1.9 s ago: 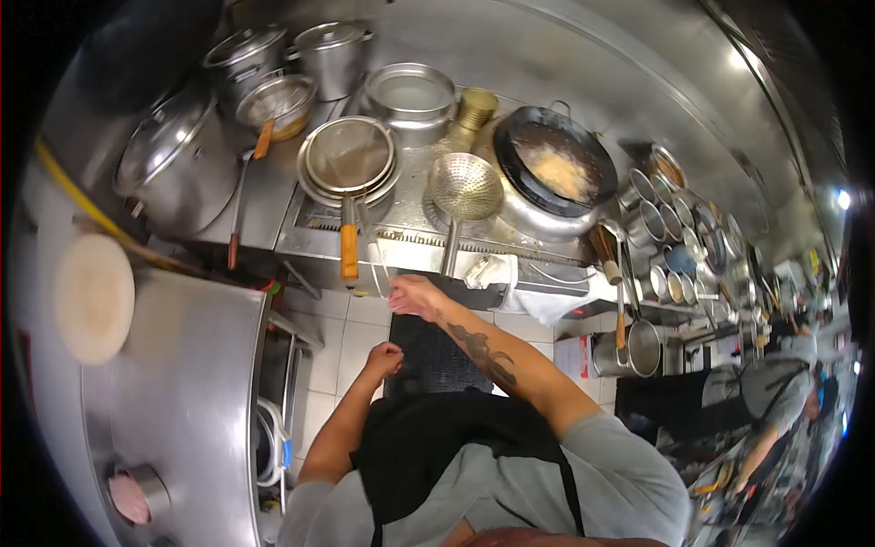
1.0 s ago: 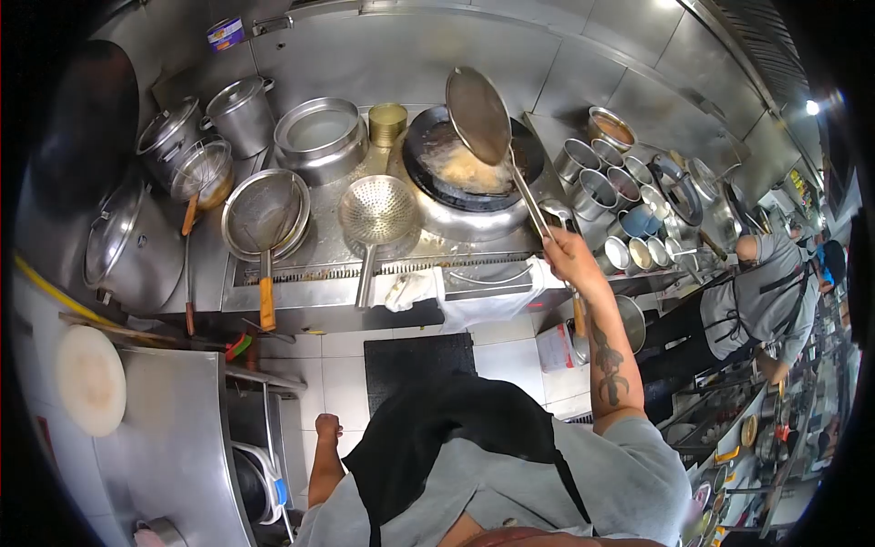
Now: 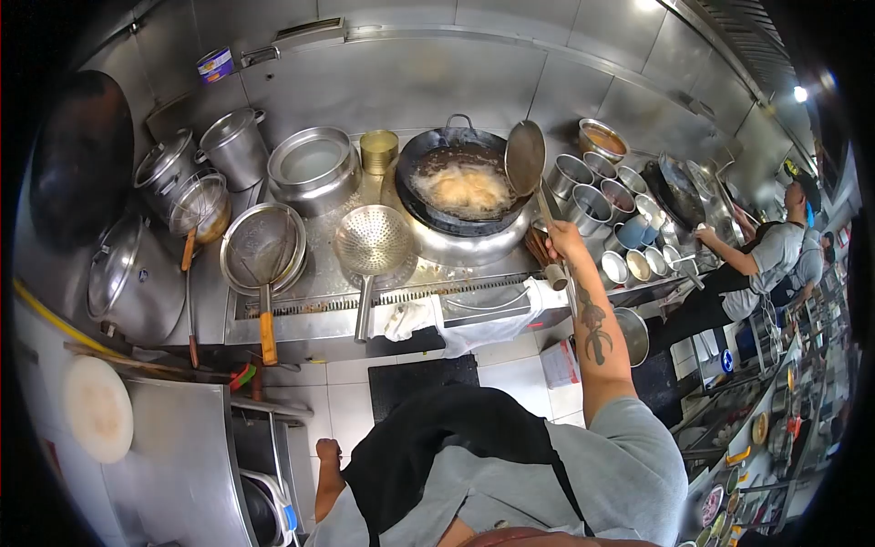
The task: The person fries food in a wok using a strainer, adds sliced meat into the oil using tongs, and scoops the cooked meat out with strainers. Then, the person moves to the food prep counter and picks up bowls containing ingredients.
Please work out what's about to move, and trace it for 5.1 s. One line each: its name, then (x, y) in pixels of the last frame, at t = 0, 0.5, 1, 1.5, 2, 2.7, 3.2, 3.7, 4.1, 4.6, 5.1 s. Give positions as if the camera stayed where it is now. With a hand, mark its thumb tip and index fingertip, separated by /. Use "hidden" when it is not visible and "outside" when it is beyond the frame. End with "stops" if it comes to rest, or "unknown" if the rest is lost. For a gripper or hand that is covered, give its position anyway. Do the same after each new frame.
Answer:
fine mesh strainer with metal handle: (525, 157) (482, 189) (499, 170) (475, 133) (435, 156) (449, 149) (497, 149) (501, 181) (471, 185) (485, 168) (471, 135)
right hand: (550, 227)/(543, 231) (536, 236)/(532, 240) (534, 230)/(530, 237) (515, 215)/(507, 217) (487, 222)/(483, 229) (493, 216)/(494, 226) (535, 220)/(529, 220) (531, 232)/(528, 236) (523, 232)/(515, 232) (521, 228)/(518, 234) (511, 217)/(505, 216)

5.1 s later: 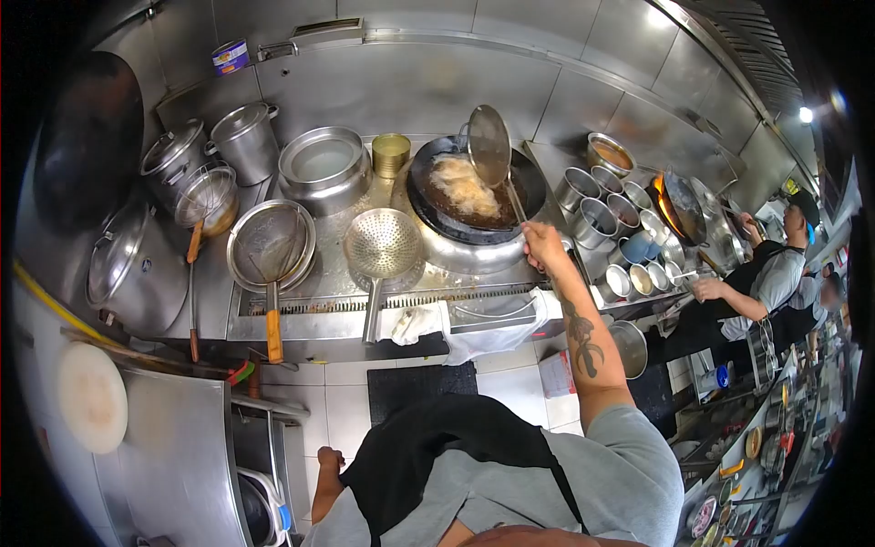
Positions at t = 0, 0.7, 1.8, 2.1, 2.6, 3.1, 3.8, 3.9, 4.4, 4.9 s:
fine mesh strainer with metal handle: (488, 145) (469, 167) (488, 184) (475, 174) (499, 172) (501, 155) (548, 169) (538, 176) (479, 185) (488, 182)
left hand: (335, 458)/(333, 458) (342, 443)/(339, 440) (340, 462)/(338, 462) (345, 471)/(344, 471) (342, 455)/(340, 454) (340, 454)/(339, 454) (341, 451)/(339, 447) (342, 449)/(338, 444) (342, 463)/(341, 465) (342, 454)/(342, 454)
right hand: (524, 228)/(518, 226) (516, 241)/(509, 244) (519, 227)/(518, 231) (510, 220)/(506, 222) (528, 229)/(524, 229) (530, 219)/(523, 220) (567, 232)/(561, 233) (562, 236)/(556, 239) (510, 232)/(506, 233) (535, 239)/(529, 240)

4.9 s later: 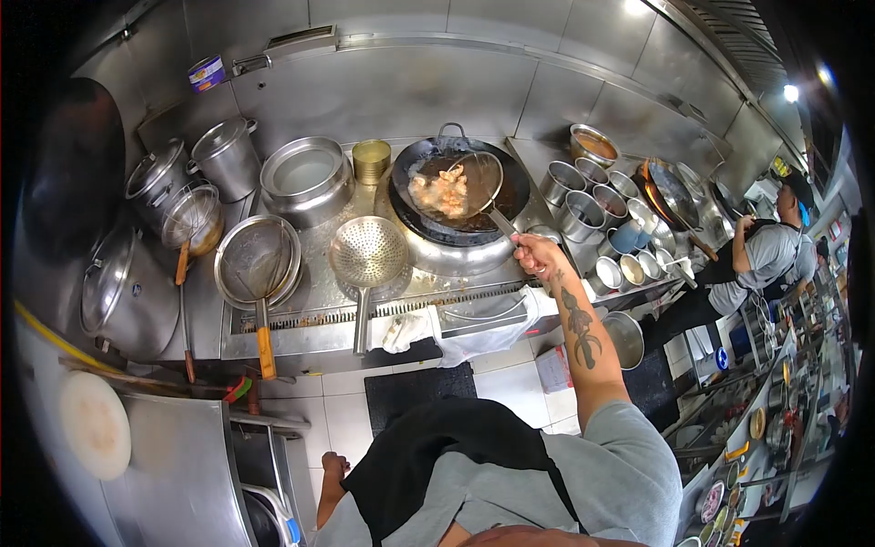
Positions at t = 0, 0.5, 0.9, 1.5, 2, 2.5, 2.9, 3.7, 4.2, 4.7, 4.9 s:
fine mesh strainer with metal handle: (469, 183) (469, 166) (474, 148) (505, 171) (463, 193) (482, 181) (477, 175) (462, 175) (454, 179) (436, 167) (432, 158)
right hand: (520, 238)/(514, 240) (500, 225)/(495, 229) (512, 220)/(505, 220) (538, 229)/(532, 232) (508, 241)/(503, 243) (524, 244)/(517, 246) (515, 241)/(510, 245) (521, 247)/(514, 247) (528, 253)/(520, 253) (512, 238)/(504, 236) (511, 233)/(504, 230)

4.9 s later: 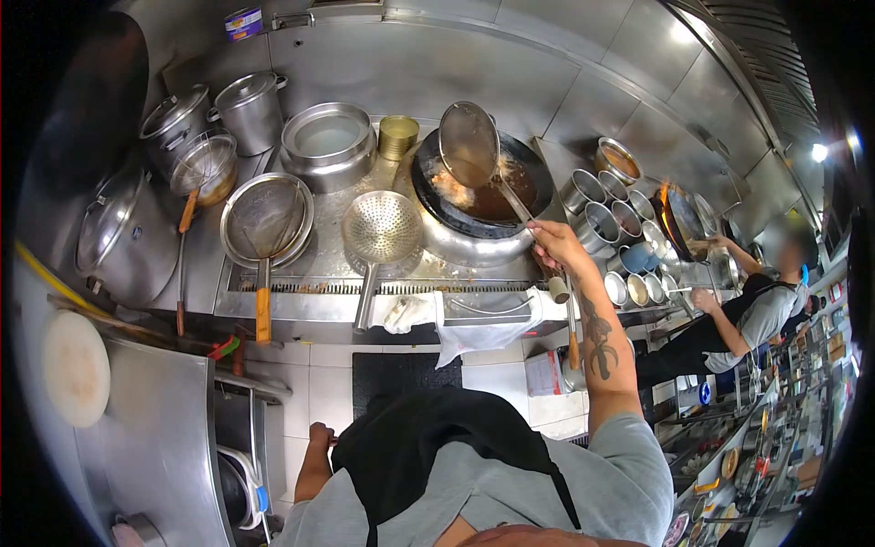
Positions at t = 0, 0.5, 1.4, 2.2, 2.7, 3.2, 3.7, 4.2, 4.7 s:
fine mesh strainer with metal handle: (469, 144) (473, 159) (465, 135) (460, 141) (462, 152) (488, 155) (499, 160) (492, 155) (480, 152)
right hand: (536, 232)/(528, 228) (534, 238)/(526, 234) (511, 218)/(504, 216) (491, 213)/(484, 219) (497, 224)/(492, 232) (518, 231)/(512, 232) (520, 228)/(516, 230) (525, 224)/(518, 226) (506, 220)/(501, 222)

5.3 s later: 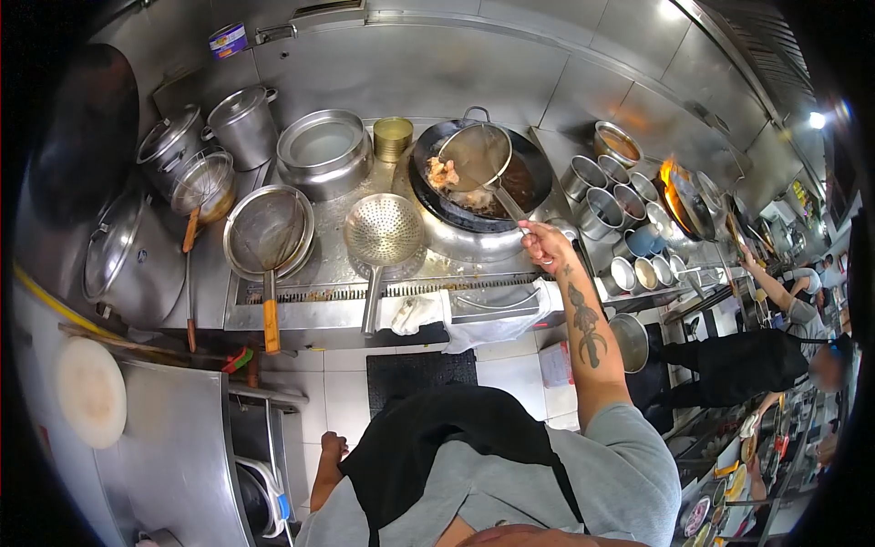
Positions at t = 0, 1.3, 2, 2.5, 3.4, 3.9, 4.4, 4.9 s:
fine mesh strainer with metal handle: (476, 156) (505, 181) (487, 171) (503, 157) (508, 178) (489, 160) (507, 149) (540, 155)
left hand: (344, 444)/(342, 437) (340, 446)/(340, 441) (338, 457)/(341, 451) (341, 449)/(341, 445) (345, 451)/(343, 451) (348, 464)/(343, 464) (342, 449)/(340, 447) (346, 443)/(341, 444)
right hand: (531, 225)/(522, 225) (546, 230)/(543, 233) (549, 236)/(541, 238) (537, 227)/(531, 234) (550, 223)/(545, 224) (523, 211)/(518, 212) (535, 213)/(530, 215) (571, 220)/(566, 221)

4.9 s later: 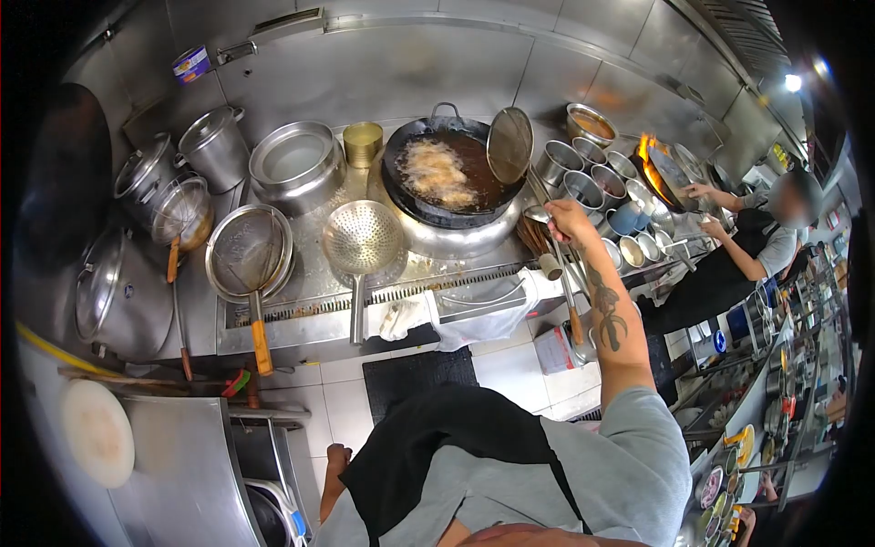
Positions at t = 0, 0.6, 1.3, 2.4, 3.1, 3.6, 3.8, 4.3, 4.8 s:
fine mesh strainer with metal handle: (510, 145) (464, 173) (487, 147) (482, 174) (491, 159) (509, 138) (513, 143) (450, 103) (335, 162)
left hand: (350, 454)/(346, 455) (351, 459)/(348, 460) (347, 454)/(346, 455) (347, 454)/(346, 455) (347, 457)/(347, 458) (346, 455)/(346, 456) (347, 452)/(347, 453) (342, 464)/(341, 462) (332, 469)/(330, 472)
right hand: (548, 207)/(543, 209) (522, 228)/(516, 229) (519, 214)/(516, 224) (542, 234)/(535, 235) (534, 224)/(528, 225) (546, 218)/(539, 214) (548, 217)/(540, 214) (501, 186)/(491, 185) (378, 216)/(379, 218)

